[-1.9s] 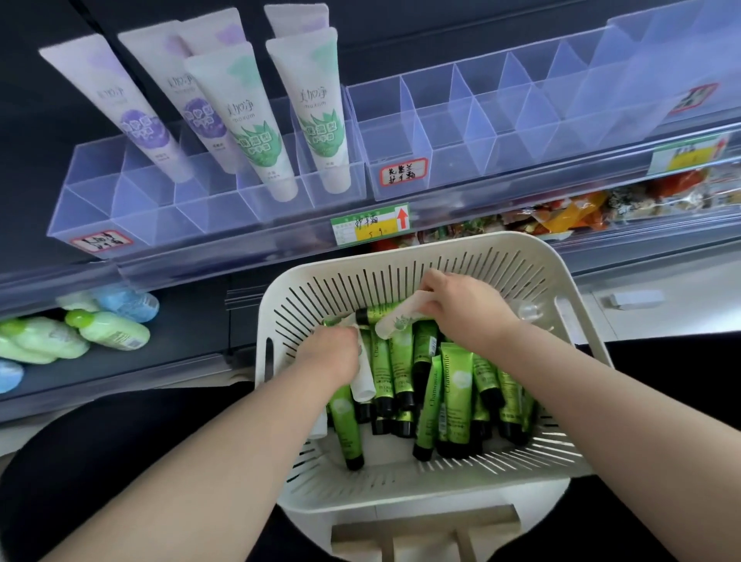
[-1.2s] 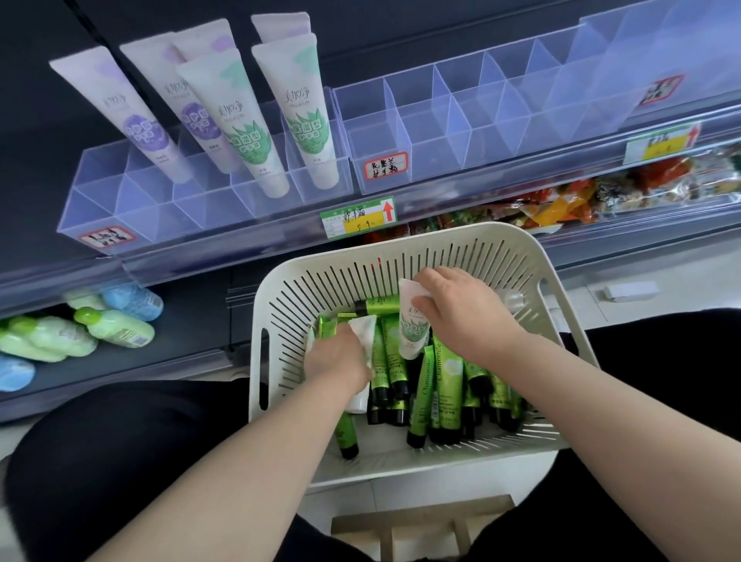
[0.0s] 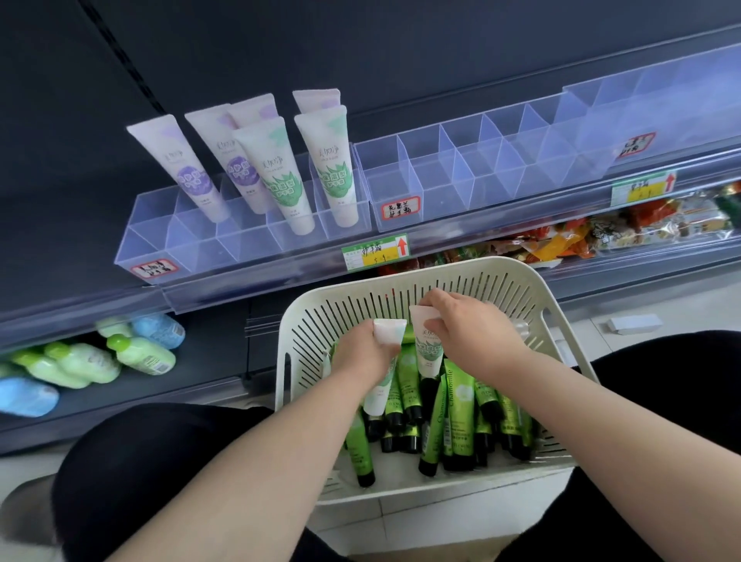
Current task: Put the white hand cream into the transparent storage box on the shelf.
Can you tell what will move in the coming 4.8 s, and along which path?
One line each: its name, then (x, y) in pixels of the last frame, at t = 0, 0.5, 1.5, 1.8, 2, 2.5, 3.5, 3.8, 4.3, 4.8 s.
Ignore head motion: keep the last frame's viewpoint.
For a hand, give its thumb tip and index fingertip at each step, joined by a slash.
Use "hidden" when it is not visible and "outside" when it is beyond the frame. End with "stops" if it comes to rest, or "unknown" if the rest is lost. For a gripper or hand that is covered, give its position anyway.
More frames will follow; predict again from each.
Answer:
white hand cream tube with green label: (427, 341) (364, 270) (228, 194) (225, 194) (228, 188) stops
white hand cream tube with green label: (383, 365) (303, 281) (186, 205) (185, 208) (181, 214) (169, 203) stops
white hand cream tube with purple label: hidden hidden hidden hidden hidden hidden hidden (484, 358) (464, 376) (416, 371)
white hand cream tube with green label: (328, 369) (328, 369) (328, 369) (328, 369) (328, 369) (328, 369) (328, 369) (328, 369) (329, 432) (331, 427)
left hand: (398, 343)/(386, 334) (293, 244)/(286, 243) (135, 161)/(146, 163) (131, 158)/(144, 141) (112, 143)/(132, 123) (310, 196)/(332, 183) (387, 348)/(397, 344) (358, 355)/(370, 345) (334, 377)/(349, 373) (343, 399)/(334, 363)
right hand: (429, 313)/(422, 300) (363, 236)/(346, 216) (233, 159)/(203, 138) (225, 158)/(184, 123) (236, 162)/(185, 110) (407, 236)/(374, 210) (488, 338)/(483, 321) (475, 355)/(483, 337) (451, 374)/(461, 347) (404, 374)/(414, 355)

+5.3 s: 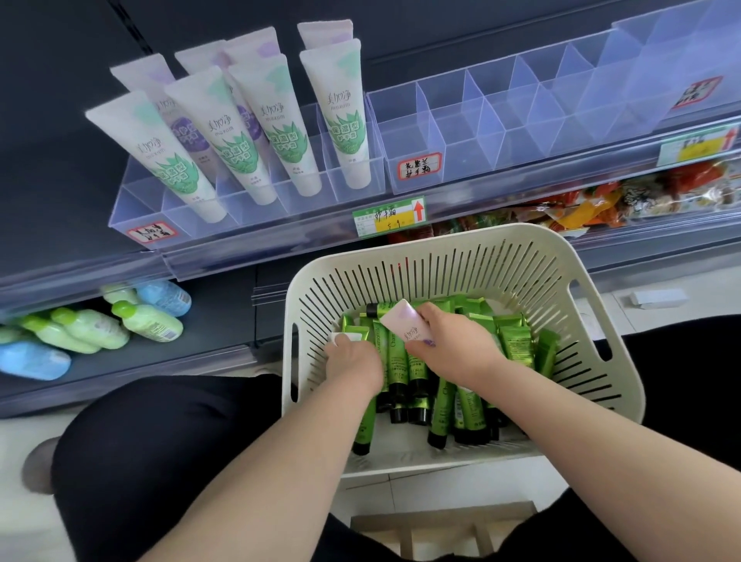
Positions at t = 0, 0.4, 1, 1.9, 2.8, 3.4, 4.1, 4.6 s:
white hand cream tube with purple label: (421, 336) (438, 343) (443, 343) (288, 257) (64, 96) (71, 104) (80, 114) (80, 114)
white hand cream tube with green label: (345, 353) (352, 385) (373, 395) (194, 260) outside (70, 150) (96, 176) (90, 173)
left hand: (363, 383)/(354, 359) (364, 365)/(357, 349) (391, 379)/(377, 363) (162, 217)/(164, 202) outside (16, 104)/(26, 99) (29, 134)/(45, 93) (218, 172)/(232, 136)
right hand: (409, 340)/(418, 324) (419, 322)/(436, 328) (427, 327)/(439, 327) (275, 221)/(264, 205) (39, 29)/(28, 21) (78, 54)/(56, 55) (184, 149)/(130, 125) (353, 200)/(311, 174)

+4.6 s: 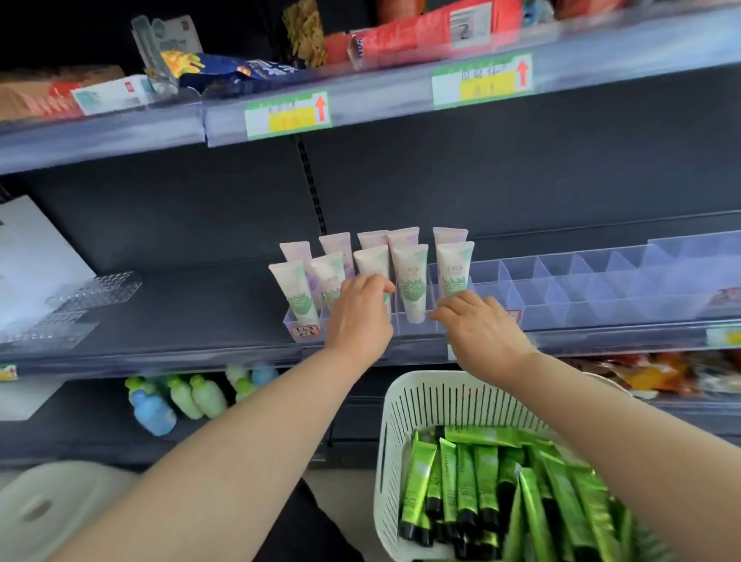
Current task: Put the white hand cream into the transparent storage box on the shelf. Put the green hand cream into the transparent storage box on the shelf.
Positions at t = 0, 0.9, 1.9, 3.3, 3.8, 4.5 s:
white slotted plastic basket: (509, 481) (509, 481) (509, 481) (509, 481) (496, 500) (494, 498)
transparent divided storage box: (382, 305) (381, 309) (372, 304) (355, 306) stops
transparent divided storage box: (573, 290) (573, 290) (573, 290) (552, 291) (559, 291) (559, 291)
left hand: (376, 303)/(389, 284) (396, 335)/(387, 306) (370, 335)/(365, 306) (503, 329)/(500, 298) (489, 388)/(496, 388) (407, 413)/(404, 393)
right hand: (459, 334)/(431, 312) (486, 329)/(461, 303) (468, 302)/(424, 298) (575, 338)/(542, 292) (568, 397)/(536, 374) (559, 419)/(552, 368)

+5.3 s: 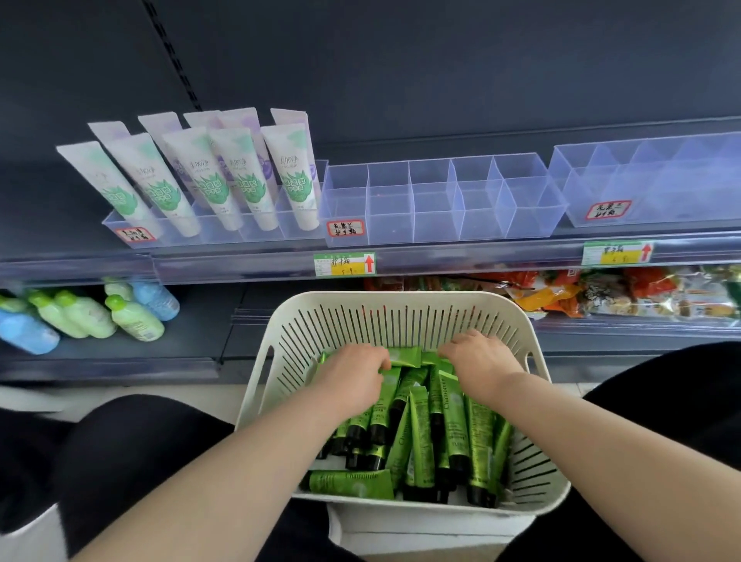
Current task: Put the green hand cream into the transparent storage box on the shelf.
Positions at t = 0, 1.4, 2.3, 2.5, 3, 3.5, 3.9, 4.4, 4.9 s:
green hand cream tube with black cap: (421, 440) (421, 438) (515, 81) (527, 88) (527, 125) (520, 130) stops
green hand cream tube with black cap: (455, 423) (465, 396) (580, 108) (579, 98) (559, 113) (531, 149) (532, 157) (541, 143) (541, 143)
left hand: (381, 373)/(392, 362) (416, 401)/(424, 392) (469, 56)/(478, 51) (495, 55)/(509, 53) (521, 90)/(540, 89) (495, 97)/(509, 68) (488, 108)/(504, 77) (412, 250)/(416, 223) (362, 380)/(363, 357)
right hand: (468, 364)/(437, 345) (467, 344)/(458, 345) (639, 55)/(613, 44) (631, 43)/(608, 38) (587, 50)/(568, 55) (552, 98)/(535, 94) (542, 98)/(530, 92) (455, 267)/(447, 265) (431, 386)/(400, 378)

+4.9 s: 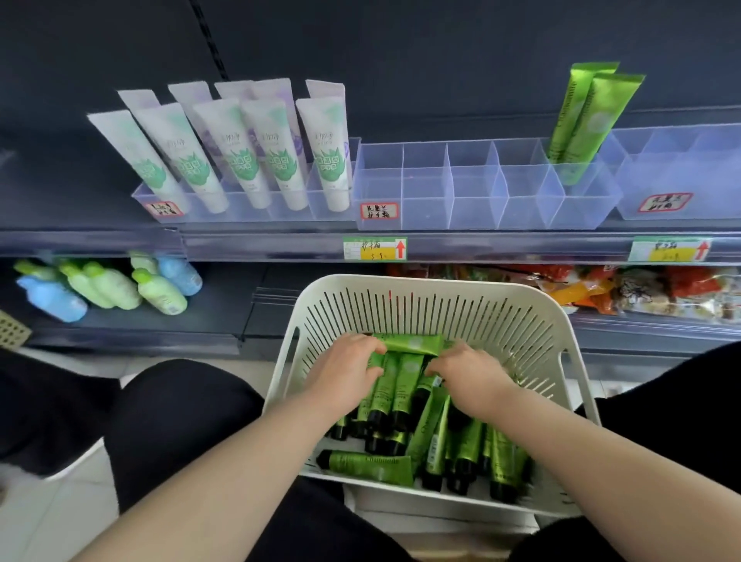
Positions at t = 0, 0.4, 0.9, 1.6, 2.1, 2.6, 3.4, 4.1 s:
green hand cream tube with black cap: (383, 392) (383, 392) (383, 392) (395, 399) (393, 375) (395, 291) (515, 83) (514, 122)
green hand cream tube with black cap: (425, 429) (427, 425) (455, 365) (457, 373) (454, 370) (440, 305) (593, 128) (571, 112)
left hand: (387, 368)/(388, 344) (379, 382)/(382, 361) (383, 375)/(389, 370) (408, 390)/(389, 382) (402, 357)/(394, 354) (403, 277)/(398, 268) (503, 40)/(527, 9) (510, 74)/(526, 57)
right hand: (456, 377)/(424, 367) (432, 397)/(435, 394) (462, 323)/(456, 319) (452, 327)/(442, 325) (447, 327)/(438, 325) (441, 266)/(431, 261) (648, 45)/(620, 49) (614, 38)/(597, 42)

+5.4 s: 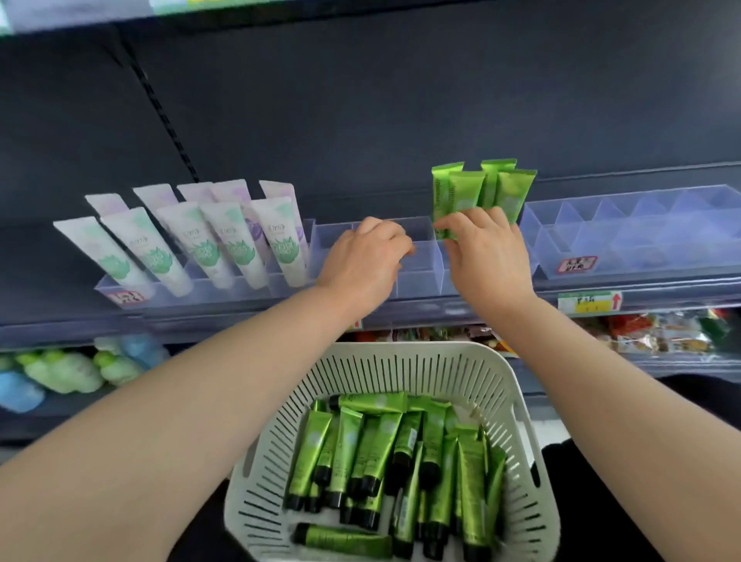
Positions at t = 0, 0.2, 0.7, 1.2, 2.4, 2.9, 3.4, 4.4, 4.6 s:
green hand cream tube with black cap: (346, 454) (346, 454) (346, 454) (343, 445) (347, 457) (350, 452) (372, 327) (408, 199) (405, 196)
green hand cream tube with black cap: (381, 450) (381, 450) (381, 450) (362, 500) (403, 435) (415, 421) (443, 329) (466, 210) (455, 196)
left hand: (393, 259)/(409, 245) (362, 339)/(384, 326) (334, 439)/(351, 419) (336, 441)/(347, 413) (343, 434)/(344, 406) (364, 421)/(354, 431) (375, 293)/(375, 287) (394, 177)/(403, 172) (384, 168)/(388, 150)
right hand: (455, 238)/(443, 222) (434, 328)/(421, 312) (415, 438)/(379, 420) (365, 488)/(364, 487) (403, 397)/(395, 382) (411, 385)/(403, 378) (442, 290)/(430, 282) (468, 172)/(455, 170) (459, 156)/(444, 157)

